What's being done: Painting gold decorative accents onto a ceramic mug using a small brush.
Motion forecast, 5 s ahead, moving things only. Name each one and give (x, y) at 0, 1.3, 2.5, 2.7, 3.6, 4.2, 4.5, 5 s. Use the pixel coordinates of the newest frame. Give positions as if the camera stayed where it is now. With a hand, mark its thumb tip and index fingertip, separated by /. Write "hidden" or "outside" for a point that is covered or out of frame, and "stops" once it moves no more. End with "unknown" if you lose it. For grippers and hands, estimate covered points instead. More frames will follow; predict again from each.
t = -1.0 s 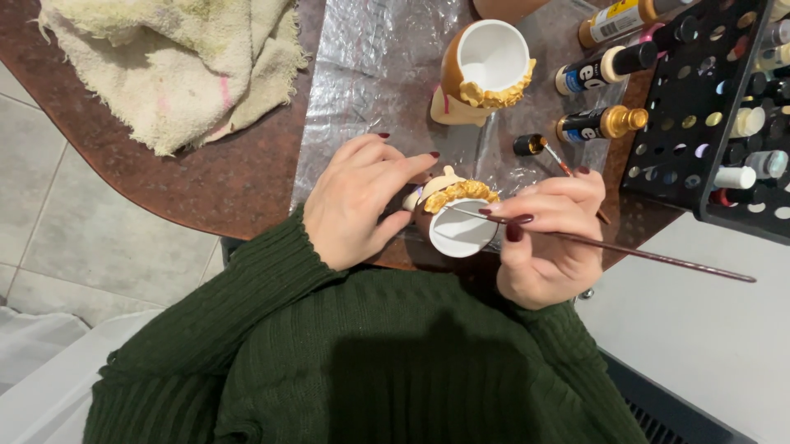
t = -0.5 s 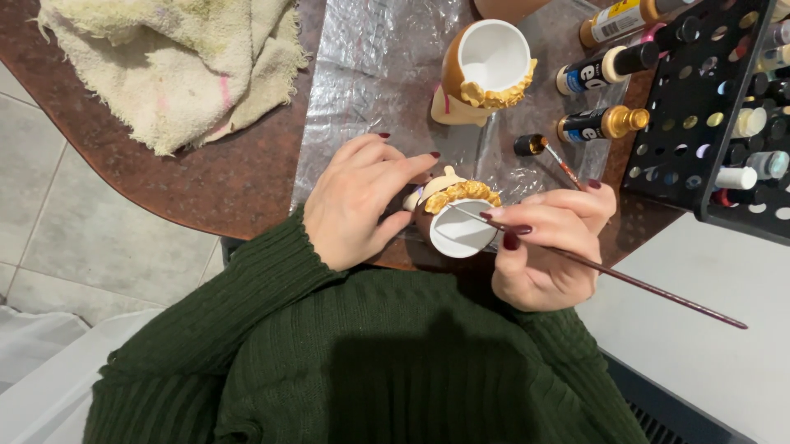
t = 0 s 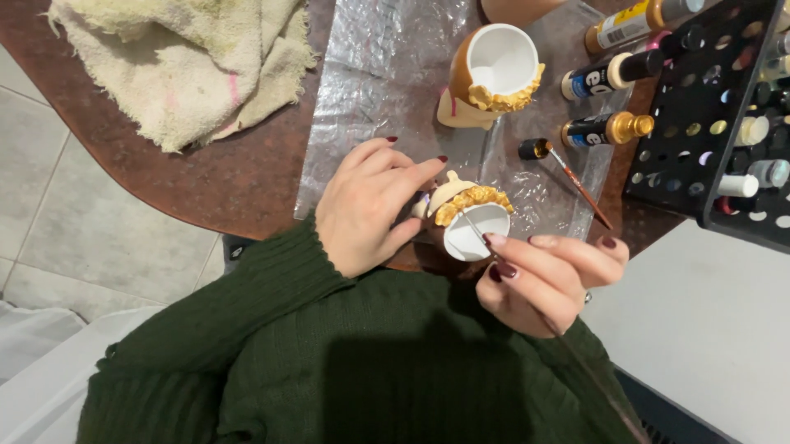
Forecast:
long thin maroon paintbrush: (562, 335) (559, 333) (572, 327) (573, 328) (574, 324) (578, 323) (577, 322) (584, 324)
right hand: (486, 266)/(512, 265) (489, 264)/(513, 271) (489, 254)/(518, 259) (489, 257)/(521, 260) (494, 250)/(523, 257) (500, 250)/(531, 260) (500, 250)/(530, 257) (506, 245)/(529, 253)

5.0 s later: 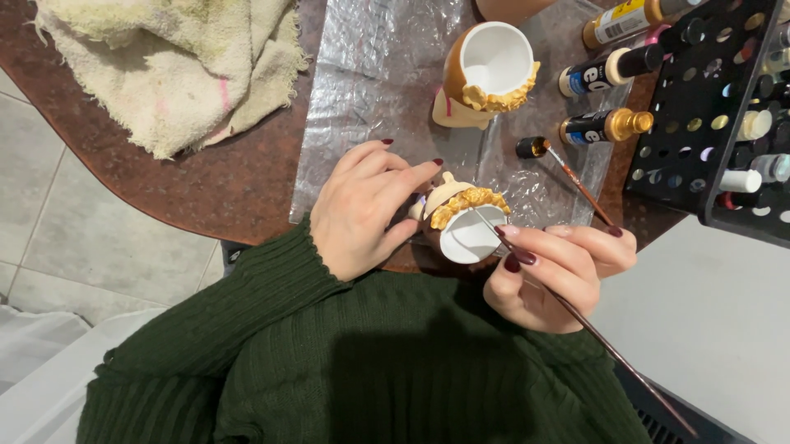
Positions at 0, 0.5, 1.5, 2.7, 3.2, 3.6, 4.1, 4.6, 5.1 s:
long thin maroon paintbrush: (586, 324) (703, 310) outside (628, 324) (628, 328) (625, 328) (633, 324) (634, 325) (664, 327)
left hand: (412, 224)/(434, 165) (414, 228)/(436, 168) (418, 203)/(431, 176) stops
right hand: (506, 245)/(530, 252) (641, 256)/(670, 258) (743, 119)/(727, 131) (555, 272)/(574, 256) (549, 268)/(572, 259) (558, 270)/(583, 262) (551, 264)/(574, 256) (550, 265)/(572, 251) (586, 263)/(608, 257)

